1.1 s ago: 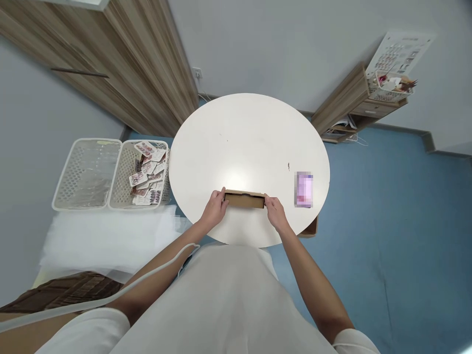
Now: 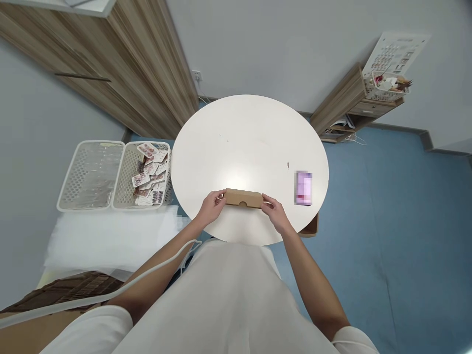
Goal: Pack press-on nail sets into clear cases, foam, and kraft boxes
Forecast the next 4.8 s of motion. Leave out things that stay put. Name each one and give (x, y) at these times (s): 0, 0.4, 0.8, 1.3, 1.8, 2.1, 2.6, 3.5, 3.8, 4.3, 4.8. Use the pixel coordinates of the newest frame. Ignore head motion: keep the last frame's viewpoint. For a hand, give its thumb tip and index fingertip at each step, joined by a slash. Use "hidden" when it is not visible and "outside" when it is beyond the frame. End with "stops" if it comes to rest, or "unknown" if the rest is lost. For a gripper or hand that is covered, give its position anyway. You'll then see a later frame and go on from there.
small kraft cardboard box: (243, 199) (243, 195) (245, 204) (249, 203) (257, 212) (250, 213) (285, 229) (300, 216) stops
left hand: (225, 199)/(226, 190) (226, 209)/(226, 198) (227, 227)/(229, 208) (232, 213)/(231, 205) (240, 225)/(235, 211) (246, 219)/(243, 210) (320, 237)/(311, 229) (299, 225)/(291, 218) (265, 222)/(261, 215) (255, 218)/(252, 212) (269, 209)/(264, 206)
right hand: (263, 205)/(262, 194) (260, 213)/(258, 202) (253, 231)/(260, 212) (257, 222)/(265, 211) (265, 228)/(273, 217) (272, 231)/(277, 216) (339, 251)/(342, 242) (330, 245)/(336, 234) (308, 226)/(313, 214) (295, 209)/(299, 198) (294, 201)/(297, 193)

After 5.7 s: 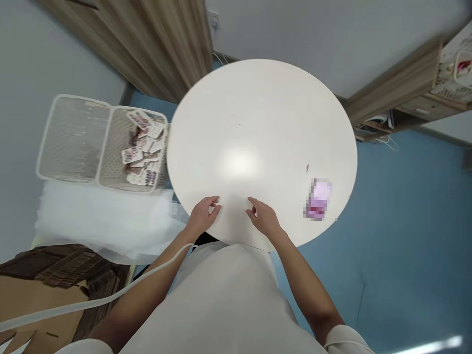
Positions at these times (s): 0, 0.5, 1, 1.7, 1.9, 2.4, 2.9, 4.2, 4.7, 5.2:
white card of pink press-on nails: (131, 155) (131, 155) (131, 154) (133, 160) (138, 165) (200, 206) (244, 232) (259, 230) stops
left hand: (219, 206)/(220, 198) (137, 184)/(137, 175) (127, 157)/(130, 151) (130, 164)/(128, 157) (126, 168)/(131, 162) (189, 210)/(192, 206) (235, 234)/(235, 226) (250, 232)/(249, 225) (253, 230)/(252, 225) (252, 233)/(252, 229)
right hand: (249, 211)/(247, 199) (151, 187)/(150, 174) (130, 169)/(145, 156) (132, 165)/(148, 154) (136, 171)/(149, 160) (212, 211)/(214, 196) (257, 239)/(256, 228) (269, 243)/(271, 239) (268, 241)/(271, 223) (267, 244)/(272, 219)

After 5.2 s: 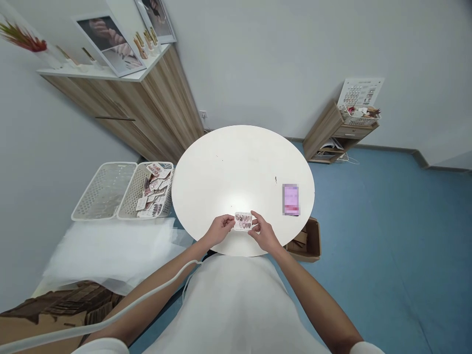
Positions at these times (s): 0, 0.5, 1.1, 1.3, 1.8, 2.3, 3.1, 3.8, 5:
white card of pink press-on nails: (243, 221) (239, 222) (202, 217) (191, 212) (180, 202) (185, 202) (185, 197) stops
left hand: (236, 223)/(238, 223) (233, 220)/(233, 223) (194, 216)/(199, 217) (183, 213)/(188, 214) (177, 205)/(177, 197) (183, 211)/(180, 201) (179, 212)/(176, 202) (158, 257)/(160, 248) (71, 251)/(80, 242)
right hand: (251, 233)/(251, 212) (249, 230)/(251, 212) (210, 212)/(209, 206) (199, 211)/(200, 208) (184, 198)/(187, 198) (191, 200)/(194, 201) (191, 207)/(195, 201) (195, 238)/(195, 233) (110, 225)/(118, 216)

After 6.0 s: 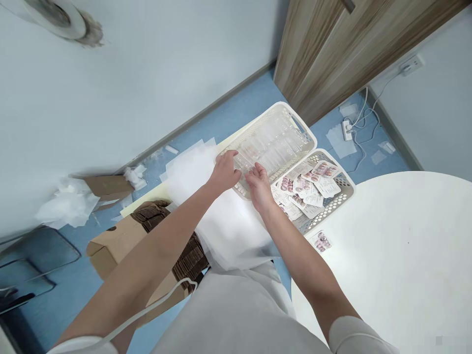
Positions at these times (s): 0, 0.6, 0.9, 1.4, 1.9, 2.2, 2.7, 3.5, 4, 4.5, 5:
clear hinged plastic case: (244, 167) (239, 250) (250, 336) outside outside outside outside outside outside (358, 343) (356, 330)
left hand: (236, 171)/(238, 154) (227, 247)/(231, 231) (237, 330)/(235, 304) outside outside outside outside outside outside (335, 342)/(346, 316) (330, 326)/(342, 305)
right hand: (247, 174)/(255, 163) (251, 276)/(262, 250) outside/(272, 334) outside outside outside outside outside outside (366, 343)/(359, 329) (349, 339)/(364, 327)

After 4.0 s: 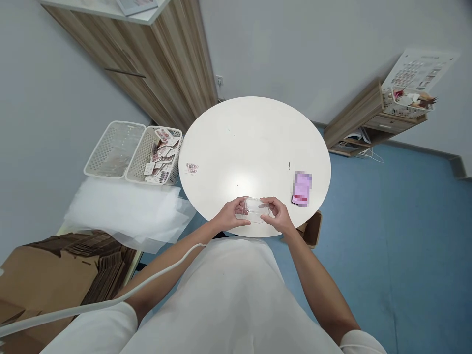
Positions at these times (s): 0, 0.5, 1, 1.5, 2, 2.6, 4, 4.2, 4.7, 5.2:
white card of pink press-on nails: (192, 168) (192, 168) (192, 168) (192, 168) (192, 168) (193, 169) (240, 194) (247, 194) (249, 193) (245, 197)
clear hinged plastic case: (253, 210) (246, 202) (247, 198) (248, 191) (248, 189) (248, 189) (248, 189) (248, 189) (249, 190) (245, 194)
left hand: (250, 225)/(250, 199) (243, 217)/(239, 197) (241, 213)/(239, 196) (242, 206)/(241, 189) (224, 207)/(224, 194) (185, 176)/(190, 163) (232, 200)/(237, 186) (239, 202)/(243, 188) (241, 202)/(244, 185) (237, 202)/(238, 195)
right hand: (261, 218)/(262, 202) (251, 198)/(250, 197) (250, 207)/(258, 195) (249, 203)/(255, 191) (246, 205)/(259, 192) (198, 179)/(202, 167) (242, 203)/(247, 188) (249, 204)/(252, 189) (251, 205)/(253, 188) (248, 205)/(255, 191)

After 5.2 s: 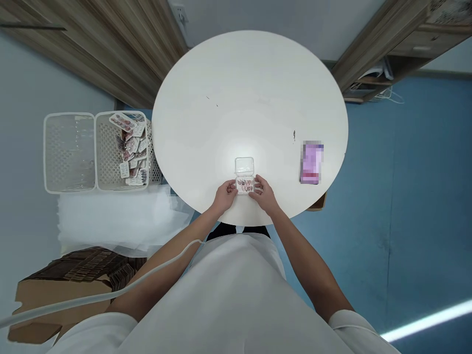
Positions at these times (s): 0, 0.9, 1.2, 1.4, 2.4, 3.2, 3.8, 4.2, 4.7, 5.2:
white card of pink press-on nails: (245, 185) (228, 226) (225, 225) (228, 222) (236, 211) (263, 202) (247, 198) (211, 185) (179, 170) (175, 164)
clear hinged plastic case: (245, 181) (231, 219) (226, 222) (228, 222) (236, 210) (262, 200) (247, 198) (211, 184) (179, 170) (175, 163)
left hand: (237, 191)/(236, 182) (217, 230)/(221, 212) (215, 224)/(219, 211) (216, 221)/(220, 209) (226, 221)/(228, 226) (249, 209)/(252, 202) (241, 209)/(234, 190) (206, 195)/(202, 180) (180, 180)/(173, 167) (175, 177)/(170, 167)
right hand: (250, 193)/(255, 175) (246, 217)/(248, 204) (241, 222)/(242, 213) (241, 225)/(243, 213) (244, 223)/(253, 204) (271, 211)/(277, 194) (254, 213)/(260, 187) (219, 197)/(222, 175) (183, 180)/(190, 161) (178, 175)/(188, 164)

